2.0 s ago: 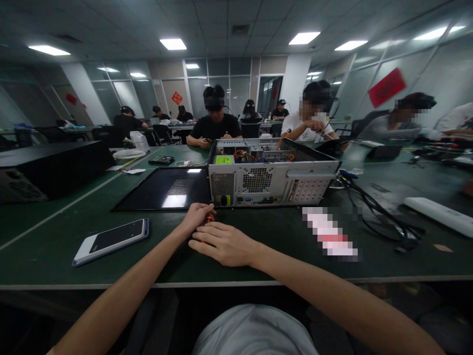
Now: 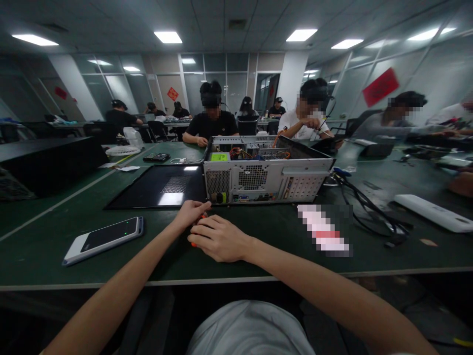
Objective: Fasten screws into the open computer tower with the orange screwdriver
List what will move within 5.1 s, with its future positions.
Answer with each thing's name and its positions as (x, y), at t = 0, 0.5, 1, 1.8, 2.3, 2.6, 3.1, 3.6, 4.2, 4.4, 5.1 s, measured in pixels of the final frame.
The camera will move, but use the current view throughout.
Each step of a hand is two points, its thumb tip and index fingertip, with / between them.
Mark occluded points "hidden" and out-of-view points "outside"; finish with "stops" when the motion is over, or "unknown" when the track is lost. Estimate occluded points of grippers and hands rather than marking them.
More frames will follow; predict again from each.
right hand: (197, 245)/(190, 239) (195, 250)/(193, 237) (192, 254)/(193, 240) (200, 247)/(198, 243) (192, 247)/(195, 234) (194, 246)/(193, 238) (195, 251)/(196, 243) (196, 248)/(195, 241) (195, 252)/(195, 245) (195, 251)/(195, 240) (199, 248)/(196, 243)

